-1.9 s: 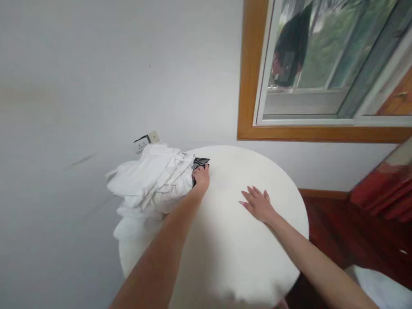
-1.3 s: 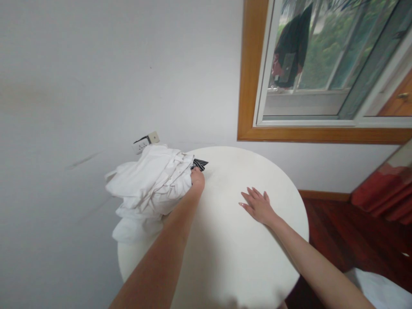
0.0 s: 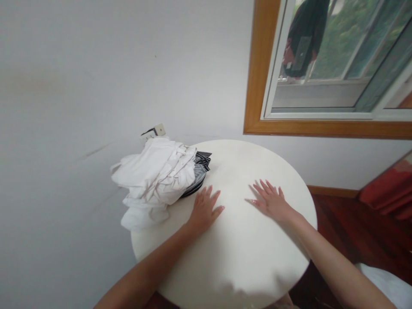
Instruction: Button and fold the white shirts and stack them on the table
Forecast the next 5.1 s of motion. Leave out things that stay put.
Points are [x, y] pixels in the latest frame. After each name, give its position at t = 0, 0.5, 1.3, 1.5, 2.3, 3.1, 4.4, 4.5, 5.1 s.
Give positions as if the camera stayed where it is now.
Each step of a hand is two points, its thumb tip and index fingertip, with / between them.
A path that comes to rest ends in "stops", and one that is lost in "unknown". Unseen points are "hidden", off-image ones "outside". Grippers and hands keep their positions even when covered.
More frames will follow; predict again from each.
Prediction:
white button-up shirt: [153, 168] [153, 168] [153, 168] [153, 168] [153, 168] [155, 171] [245, 197] [246, 199] [243, 195]

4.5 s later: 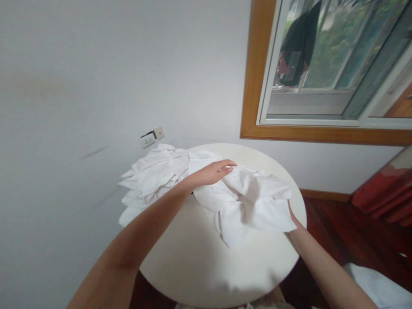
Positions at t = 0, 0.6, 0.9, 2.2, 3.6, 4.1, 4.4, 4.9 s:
white button-up shirt: [239, 197] [238, 195] [237, 197] [255, 220] [245, 223] [246, 223] [246, 223] [242, 227]
left hand: [233, 170]/[237, 168] [231, 216]/[232, 193] [225, 202]/[231, 197] [228, 197]/[223, 182] [228, 193]/[225, 181] [227, 187]/[226, 180] [229, 188]/[226, 178] [224, 177]/[225, 174]
right hand: [275, 194]/[260, 185] [278, 183]/[264, 176] [262, 202]/[255, 195] [252, 190]/[249, 181] [245, 185]/[244, 175] [267, 176]/[269, 172] [270, 166]/[273, 166] [232, 190]/[229, 189]

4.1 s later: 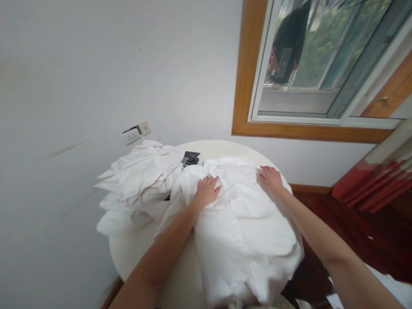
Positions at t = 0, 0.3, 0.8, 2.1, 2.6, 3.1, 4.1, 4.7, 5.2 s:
left hand: [220, 186]/[218, 178] [221, 187]/[218, 177] [216, 176]/[217, 173] [213, 177]/[214, 176] [213, 176]/[212, 173] [214, 177]/[212, 173] [225, 181]/[223, 174] [202, 170]/[198, 166] [192, 164]/[191, 165]
right hand: [259, 174]/[261, 169] [262, 164]/[264, 163] [225, 189]/[221, 187] [231, 175]/[229, 174] [226, 166]/[224, 173] [259, 141]/[263, 140] [245, 175]/[247, 169] [243, 174]/[243, 171] [230, 187]/[225, 182]

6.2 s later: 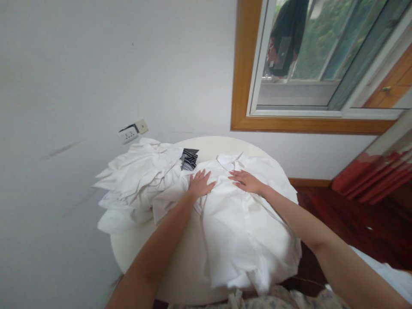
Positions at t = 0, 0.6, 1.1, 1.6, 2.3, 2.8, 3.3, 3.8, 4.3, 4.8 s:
white button-up shirt: [241, 216] [241, 216] [241, 215] [241, 216] [238, 225] [236, 222] [236, 221] [235, 220] [235, 223] [237, 220]
left hand: [215, 182]/[210, 173] [219, 169]/[219, 168] [225, 172]/[219, 164] [226, 174]/[229, 171] [225, 193]/[224, 181] [223, 173]/[228, 170] [226, 171]/[227, 169] [224, 168]/[226, 163] [224, 173]/[225, 168] [228, 172]/[223, 165]
right hand: [235, 184]/[228, 179] [247, 175]/[246, 176] [244, 181]/[243, 172] [241, 172]/[241, 172] [241, 179]/[235, 178] [238, 171]/[230, 168] [237, 171]/[234, 168] [235, 166]/[233, 164] [233, 169]/[233, 169] [229, 179]/[231, 171]

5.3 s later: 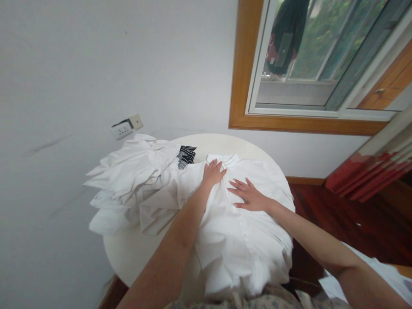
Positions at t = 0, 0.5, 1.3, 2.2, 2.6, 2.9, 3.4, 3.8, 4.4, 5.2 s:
left hand: [226, 169]/[221, 162] [226, 170]/[222, 162] [225, 171]/[221, 163] [219, 174]/[219, 171] [213, 164]/[214, 166] [217, 167]/[217, 166] [221, 171]/[223, 169] [223, 170]/[222, 169] [222, 168]/[221, 170] [220, 167]/[220, 169]
right hand: [235, 206]/[228, 189] [246, 204]/[239, 202] [235, 170]/[239, 162] [228, 170]/[225, 169] [230, 170]/[225, 169] [229, 168]/[226, 170] [228, 171]/[229, 165] [229, 172]/[230, 170] [226, 169]/[225, 171] [225, 170]/[223, 172]

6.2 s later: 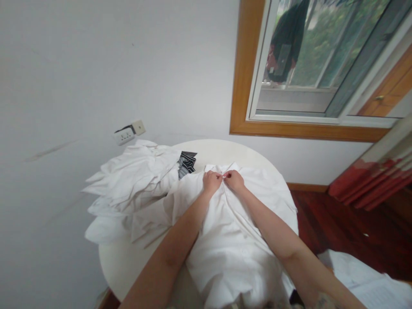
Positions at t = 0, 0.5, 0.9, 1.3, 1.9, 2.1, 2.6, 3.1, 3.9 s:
right hand: [226, 179]/[224, 177] [227, 179]/[224, 178] [227, 179]/[225, 179] [228, 179]/[225, 179] [230, 180]/[228, 184] [230, 180]/[229, 185] [230, 178]/[225, 179] [225, 175]/[226, 178] [223, 172]/[224, 171]

